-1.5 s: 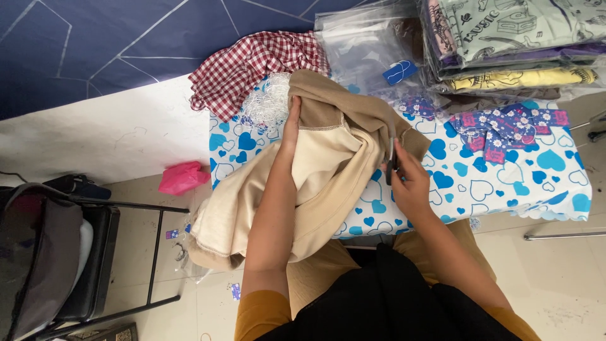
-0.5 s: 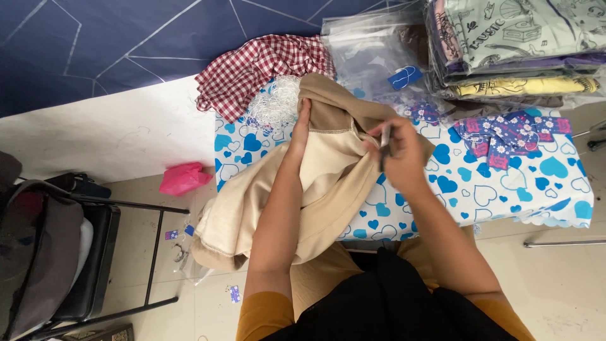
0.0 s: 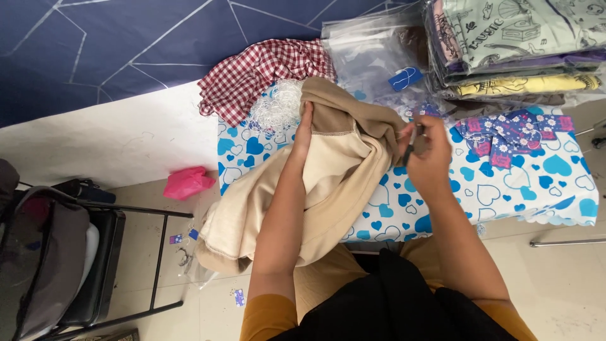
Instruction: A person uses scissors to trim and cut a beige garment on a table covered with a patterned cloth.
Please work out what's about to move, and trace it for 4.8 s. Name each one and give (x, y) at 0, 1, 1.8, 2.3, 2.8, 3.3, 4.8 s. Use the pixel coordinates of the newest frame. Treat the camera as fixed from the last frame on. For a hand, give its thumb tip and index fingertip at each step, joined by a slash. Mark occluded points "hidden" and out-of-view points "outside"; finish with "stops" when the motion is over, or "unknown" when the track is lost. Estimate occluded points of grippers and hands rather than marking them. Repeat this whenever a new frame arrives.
black-handled scissors: (410, 145) (359, 136) (369, 152) (380, 164) (358, 144) (442, 150) (488, 154)
left hand: (309, 102)/(314, 108) (309, 104)/(317, 110) (310, 100)/(317, 106) (307, 101)/(316, 105) (308, 106)/(317, 110) (310, 101)/(319, 107) (317, 97)/(324, 98)
right hand: (402, 138)/(412, 123) (353, 138)/(363, 125) (356, 143)/(367, 132) (382, 182)/(389, 157) (359, 158)/(362, 136) (418, 142)/(439, 134) (475, 152)/(501, 131)

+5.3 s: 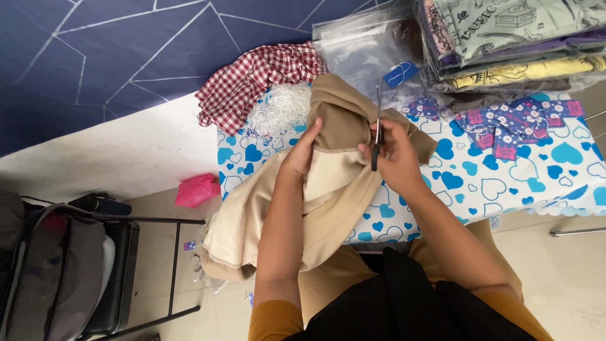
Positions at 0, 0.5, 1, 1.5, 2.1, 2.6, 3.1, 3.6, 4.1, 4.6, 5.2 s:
black-handled scissors: (378, 131) (408, 143) (361, 163) (363, 161) (426, 155) (349, 161) (357, 158) (365, 154) stops
left hand: (331, 104)/(328, 111) (292, 110)/(300, 104) (300, 107)/(316, 114) (314, 109)/(327, 113) (314, 129)/(322, 115) (314, 124)/(322, 110) (317, 139)/(326, 115) (329, 136)/(328, 117) (306, 122)/(311, 91) (338, 142)/(331, 116) (344, 142)/(334, 128)
right hand: (360, 147)/(374, 127) (392, 139)/(407, 126) (372, 182)/(365, 154) (373, 176)/(364, 151) (417, 151)/(431, 130) (359, 176)/(354, 154) (365, 176)/(363, 152) (369, 173)/(370, 146) stops

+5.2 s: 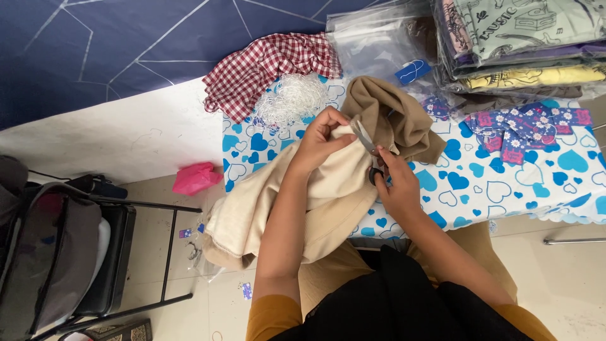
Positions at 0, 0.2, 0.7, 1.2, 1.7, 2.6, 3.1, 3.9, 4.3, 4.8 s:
left hand: (354, 139)/(346, 124) (357, 141)/(350, 126) (354, 135)/(351, 125) (354, 133)/(350, 128) (357, 133)/(361, 133) (355, 130)/(360, 133) (354, 130)/(357, 137) stops

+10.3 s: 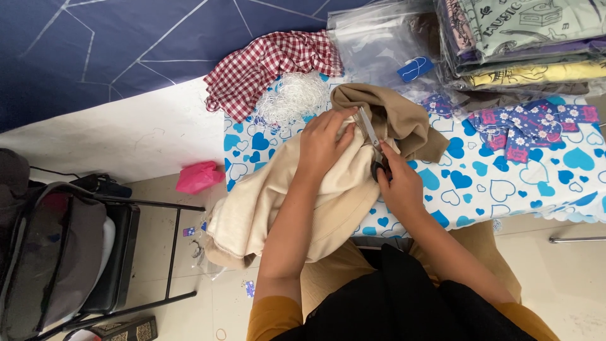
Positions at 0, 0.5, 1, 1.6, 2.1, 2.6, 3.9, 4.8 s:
black-handled scissors: (377, 147) (380, 146) (384, 147) (368, 149) (371, 148) (377, 147) (369, 146) (364, 147)
left hand: (354, 122)/(355, 113) (347, 121)/(345, 101) (331, 113)/(330, 98) (327, 114)/(328, 101) (332, 115)/(337, 103) (344, 122)/(346, 109) (347, 122)/(348, 110) (341, 118)/(343, 107)
right hand: (381, 169)/(383, 143) (377, 167)/(387, 139) (375, 169)/(390, 135) (379, 167)/(373, 143) (377, 170)/(376, 142) (379, 170)/(382, 141) (376, 170)/(372, 143) (375, 172)/(367, 149)

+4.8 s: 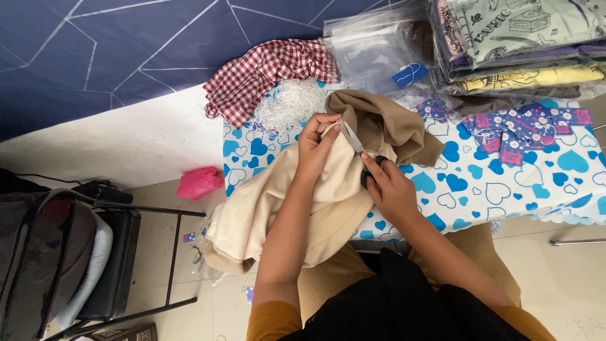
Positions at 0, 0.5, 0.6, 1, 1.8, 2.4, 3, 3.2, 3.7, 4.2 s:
black-handled scissors: (361, 153) (362, 153) (362, 153) (363, 153) (367, 152) (369, 153) (369, 150) (378, 148) (368, 150) (365, 151)
left hand: (337, 125)/(338, 114) (338, 126)/(339, 115) (339, 126)/(338, 114) (340, 128)/(339, 115) (346, 132)/(344, 119) (331, 123)/(333, 111) (340, 125)/(330, 112) (348, 134)/(340, 122) (307, 119)/(308, 109) (288, 105)/(299, 101)
right hand: (371, 177)/(363, 155) (372, 176)/(363, 156) (372, 176)/(362, 157) (374, 175)/(364, 156) (377, 175)/(368, 153) (376, 175)/(369, 153) (376, 174)/(369, 151) (380, 173)/(381, 149) (374, 175)/(369, 153) (373, 175)/(365, 152)

